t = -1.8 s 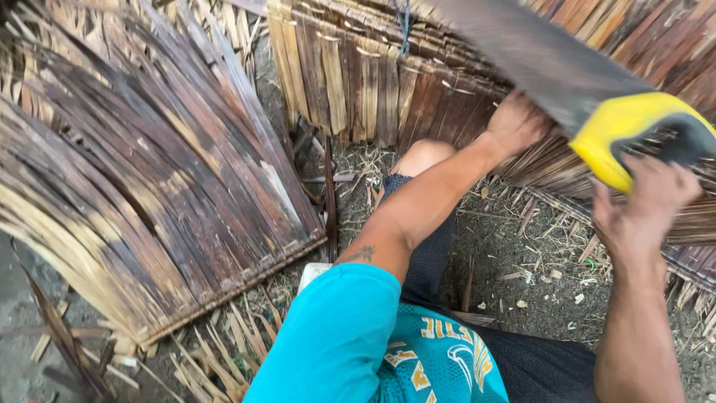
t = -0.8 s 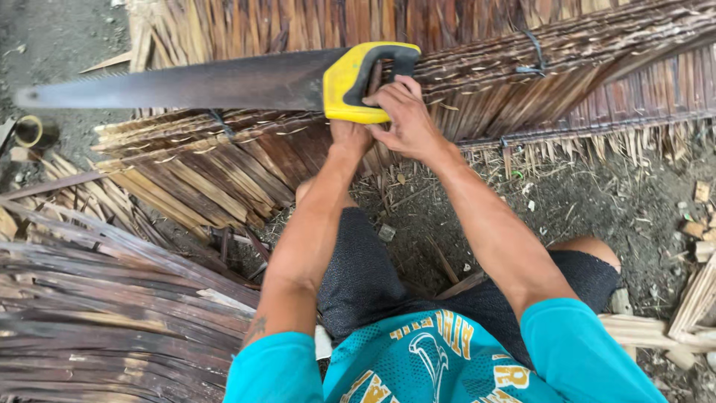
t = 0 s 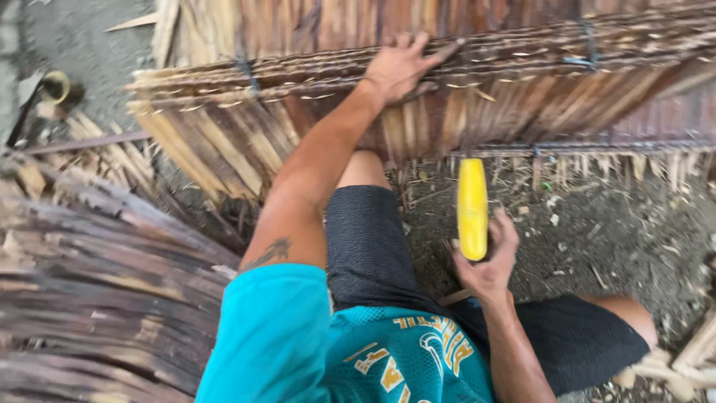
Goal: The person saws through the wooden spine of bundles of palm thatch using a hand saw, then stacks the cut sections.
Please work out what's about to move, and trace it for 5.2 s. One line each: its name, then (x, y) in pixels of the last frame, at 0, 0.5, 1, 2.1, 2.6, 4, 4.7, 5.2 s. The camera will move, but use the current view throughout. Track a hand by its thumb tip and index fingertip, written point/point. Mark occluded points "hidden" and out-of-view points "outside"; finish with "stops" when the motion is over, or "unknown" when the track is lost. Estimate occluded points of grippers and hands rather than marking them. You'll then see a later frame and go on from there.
hand saw with yellow handle: (471, 162) (488, 204) (481, 125) (470, 177) (461, 126) (443, 88) (430, 92) (422, 88)
long tied palm thatch bundle: (431, 95) (446, 96) (448, 111) (440, 109) (434, 115) (440, 117) (430, 113) (423, 113)
left hand: (432, 88)/(458, 39) (434, 84)/(456, 38) (443, 101)/(432, 63) (421, 100)/(409, 85) (421, 100)/(412, 72) (407, 110)/(397, 79) (401, 118)/(381, 91) (390, 114)/(376, 96)
right hand: (458, 240)/(498, 213) (493, 293)/(514, 285) (483, 223)/(495, 222) (481, 279)/(487, 267) (473, 226)/(482, 224) (469, 176)/(471, 172) (447, 182)/(452, 176) (436, 167)/(443, 168)

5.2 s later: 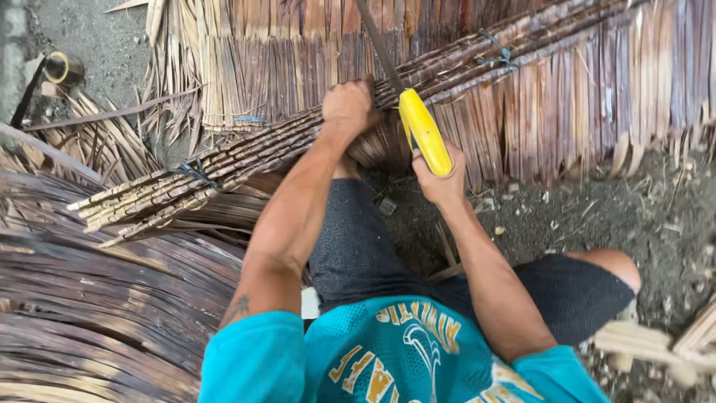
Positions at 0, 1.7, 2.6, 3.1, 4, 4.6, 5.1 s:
hand saw with yellow handle: (398, 87) (386, 143) hidden hidden (410, 188) (407, 190) (703, 208)
long tied palm thatch bundle: (403, 112) (509, 116) (509, 116) (509, 116) (509, 116) (509, 116) (578, 132)
short cut section of palm thatch: hidden hidden (219, 266) (400, 394) stops
right hand: (415, 165)/(422, 165) (377, 184)/(365, 185) (374, 190)/(369, 188) outside (475, 231)/(482, 223) (471, 251)/(470, 231) (573, 251)/(591, 259)

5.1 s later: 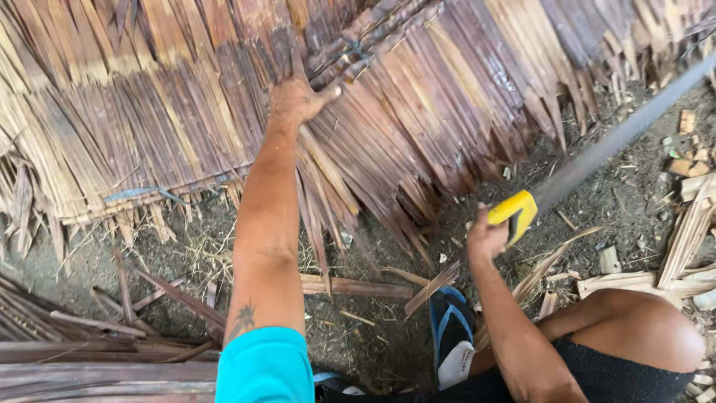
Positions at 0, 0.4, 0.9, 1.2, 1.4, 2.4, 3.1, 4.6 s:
hand saw with yellow handle: (587, 162) (605, 191) (605, 191) (605, 191) (605, 191) (572, 207) (299, 64) (572, 40)
long tied palm thatch bundle: (481, 78) (494, 123) (459, 142) (446, 157) (427, 161) (423, 151) (324, 126) (395, 132)
left hand: (337, 90)/(294, 43) (379, 174)/(351, 142) (256, 223)/(224, 159) (174, 257)/(151, 203) (243, 245)/(188, 168) (383, 160)/(360, 96) (371, 116)/(333, 69) (381, 127)/(402, 55)
right hand: (478, 206)/(493, 212) (492, 184)/(502, 193) (489, 161)/(487, 146) (484, 152)/(455, 71) (460, 143)/(440, 79) (537, 191)/(534, 191) (431, 116)/(443, 90) (463, 58)/(464, 55)

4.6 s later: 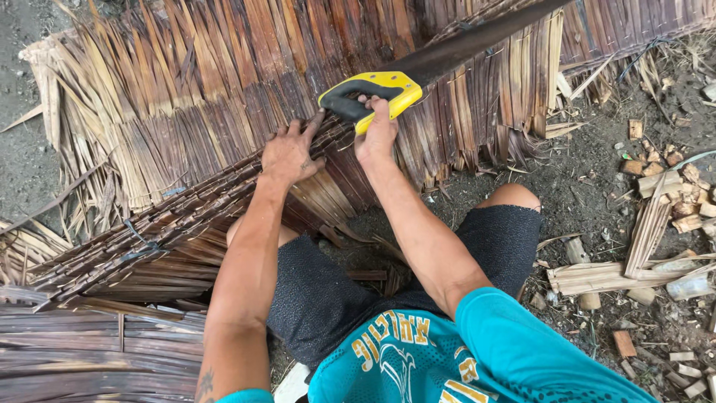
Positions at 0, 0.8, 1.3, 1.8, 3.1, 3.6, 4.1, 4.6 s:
hand saw with yellow handle: (442, 58) (410, 123) (361, 173) (336, 145) (321, 137) (344, 163) (317, 134) (372, 235)
long tied palm thatch bundle: (319, 162) (341, 152) (346, 140) (341, 141) (350, 154) (336, 138) (343, 144) (342, 158)
left hand: (322, 166)/(320, 109) (320, 155)/(315, 104) (316, 147)/(312, 103) (319, 146)/(309, 102) (319, 145)/(298, 129) (311, 142)/(296, 132) (322, 146)/(295, 131) (315, 152)/(299, 140)
right hand: (375, 97)/(376, 95) (416, 201)/(423, 185) (410, 253)/(413, 245) (383, 211)/(388, 211) (365, 199)/(373, 203) (389, 223)/(395, 222) (363, 193)/(371, 197) (415, 291)/(413, 272)

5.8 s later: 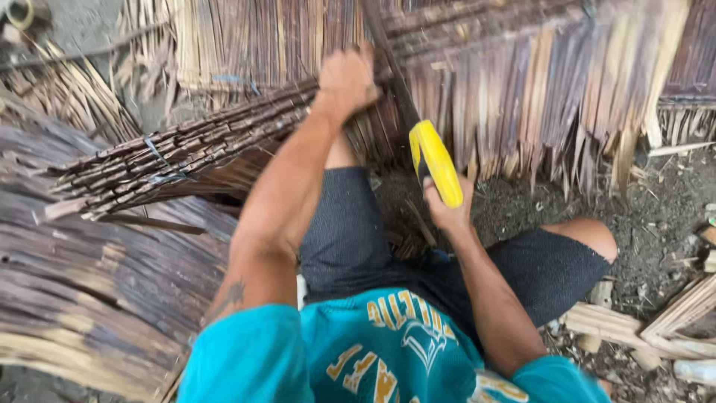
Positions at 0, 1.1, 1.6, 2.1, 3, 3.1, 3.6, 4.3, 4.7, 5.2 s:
hand saw with yellow handle: (408, 110) (389, 102) (369, 148) (369, 148) (369, 148) (369, 148) (369, 148) (390, 149) (606, 179) (640, 195)
long tied palm thatch bundle: (403, 95) (479, 88) (479, 88) (479, 88) (479, 88) (479, 88) (479, 88) (449, 71) (489, 90) (528, 140)
short cut section of palm thatch: hidden hidden (190, 98) (194, 164) (197, 371) stops
right hand: (432, 192)/(437, 194) (418, 177)/(417, 164) (248, 150)/(232, 164) (316, 158)/(323, 157) outside outside (408, 115)/(404, 109) (434, 176)/(441, 168) (601, 219)/(619, 227) (447, 244)/(417, 250)

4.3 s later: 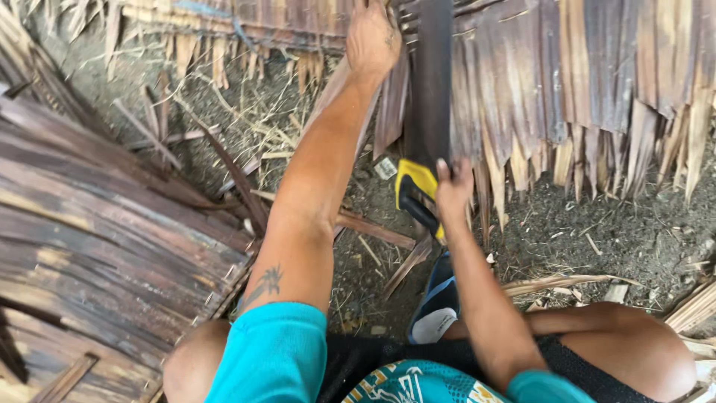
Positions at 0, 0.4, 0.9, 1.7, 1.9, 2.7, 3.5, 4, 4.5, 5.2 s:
hand saw with yellow handle: (428, 118) (582, 263) (605, 298) hidden hidden hidden hidden (510, 342) (503, 347) (503, 347)
long tied palm thatch bundle: (548, 78) (557, 121) (551, 191) (258, 142) (194, 160) outside hidden hidden hidden hidden
wide reddish-brown palm thatch bundle: (257, 17) (257, 17) (257, 17) (257, 17) (257, 17) (257, 17) (257, 17) (257, 17) (257, 17) (420, 113)
left hand: (395, 11)/(386, 0) (464, 59)/outside (432, 167)/(411, 147) (201, 272)/(142, 197) (95, 209)/(86, 169) outside (118, 259)/(119, 241) (225, 227)/(217, 196) (334, 184)/(346, 148) (344, 194)/(403, 166)
right hand: (441, 165)/(451, 160) (542, 279)/(549, 292) (420, 241)/(383, 226) (310, 222)/(292, 198) (291, 228)/(303, 199) outside (422, 238)/(430, 227) (447, 309)/(448, 307) (479, 203)/(470, 200) (470, 201)/(459, 199)

